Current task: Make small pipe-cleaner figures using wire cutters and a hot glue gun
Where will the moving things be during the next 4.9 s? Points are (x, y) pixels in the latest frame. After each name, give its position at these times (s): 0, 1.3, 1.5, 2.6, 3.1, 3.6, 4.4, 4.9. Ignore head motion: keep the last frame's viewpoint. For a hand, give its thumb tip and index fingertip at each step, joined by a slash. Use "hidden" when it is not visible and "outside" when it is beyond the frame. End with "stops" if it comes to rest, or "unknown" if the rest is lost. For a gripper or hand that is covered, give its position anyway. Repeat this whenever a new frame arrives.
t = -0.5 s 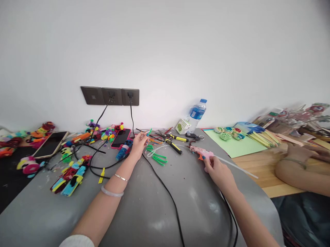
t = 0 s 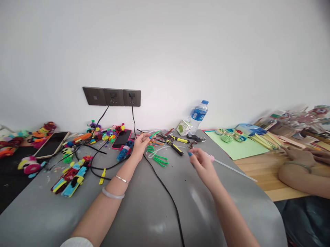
short green pipe cleaner piece: (153, 135) (165, 135) (159, 137) (157, 140) stops
left hand: (152, 137)/(150, 136) (147, 147)/(150, 147) (148, 150)/(150, 150) (153, 144)/(154, 140) (153, 143)/(154, 142) (153, 142)/(154, 143) (150, 142)/(153, 141) (153, 140)/(151, 139)
right hand: (189, 153)/(189, 155) (161, 135)/(162, 136) (159, 136)/(160, 137) (158, 137)/(160, 139) (158, 138)/(161, 140) (158, 138)/(161, 140) (156, 140)/(156, 139) (157, 139)/(157, 140)

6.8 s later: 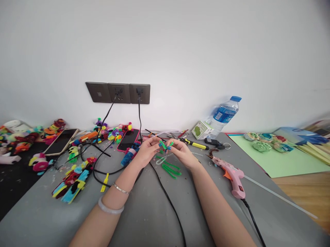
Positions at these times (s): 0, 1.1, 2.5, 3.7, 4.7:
short green pipe cleaner piece: (164, 145) (170, 137) (166, 145) (167, 147) (167, 148)
left hand: (162, 144)/(160, 141) (160, 148)/(164, 144) (168, 150)/(165, 152) (168, 149)/(165, 153) (164, 149)/(166, 148)
right hand: (168, 147)/(167, 148) (171, 141)/(172, 140) (169, 145)/(169, 146) stops

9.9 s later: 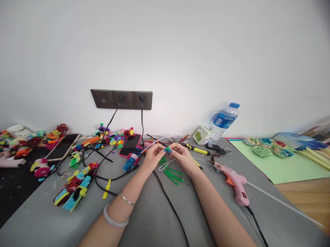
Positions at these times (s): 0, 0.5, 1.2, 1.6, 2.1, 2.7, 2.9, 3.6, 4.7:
pink hot glue gun: (235, 180) (235, 180) (235, 180) (235, 180) (235, 180) (235, 178) (239, 169) (203, 150) (201, 155)
right hand: (169, 150)/(169, 150) (169, 150)/(170, 152) (169, 150)/(170, 152) (168, 150)/(170, 151) (244, 185)/(247, 191) (233, 184)/(239, 196) (239, 178)/(236, 182) (201, 161)/(195, 161) (201, 164)/(197, 169)

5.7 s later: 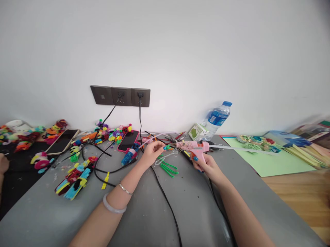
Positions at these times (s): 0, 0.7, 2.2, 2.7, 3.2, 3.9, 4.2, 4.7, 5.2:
pink hot glue gun: (196, 148) (249, 164) hidden (231, 170) (241, 179) stops
yellow and black wire cutters: (186, 154) (186, 154) (186, 154) (186, 154) (183, 145) (205, 132) (187, 137) (194, 136) (173, 145)
short green pipe cleaner piece: (168, 148) (168, 149) (169, 150) (167, 147) (167, 146) (162, 142) (161, 141) (160, 142) (155, 138)
left hand: (167, 148)/(165, 148) (167, 150)/(166, 149) (166, 153)/(164, 150) (164, 151)/(162, 147) (162, 149)/(163, 147) (160, 145)/(158, 143) (160, 144)/(158, 143) (159, 144)/(157, 142) (155, 140)/(152, 138)
right hand: (194, 156)/(192, 162) (238, 167)/(237, 167) unknown

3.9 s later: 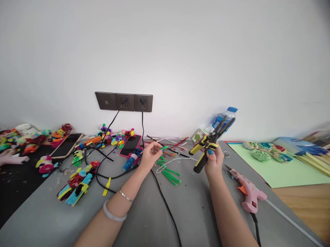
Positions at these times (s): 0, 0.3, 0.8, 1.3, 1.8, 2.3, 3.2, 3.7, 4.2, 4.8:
yellow and black wire cutters: (209, 142) (190, 146) (198, 146) (176, 153) (176, 154) (175, 155) (181, 150) (189, 148) (190, 156) (186, 158)
short green pipe cleaner piece: (164, 148) (164, 147) (163, 147) (158, 143) (160, 146) (160, 146) (165, 139) (172, 133) (169, 144) (164, 148)
left hand: (163, 151)/(161, 149) (163, 150)/(161, 148) (162, 150)/(159, 148) (157, 145)/(154, 144) (159, 147)/(158, 144) (159, 147)/(158, 146) (157, 143)/(157, 144) (160, 145)/(160, 147) (160, 154)/(164, 153) (160, 158)/(166, 160)
right hand: (206, 147)/(202, 135) (189, 151)/(182, 143) (191, 152)/(185, 145) (176, 160)/(175, 152) (176, 162)/(175, 153) (176, 162)/(175, 154) (179, 157)/(179, 151) (186, 154)/(185, 148) (189, 161)/(185, 158) (185, 163)/(184, 163)

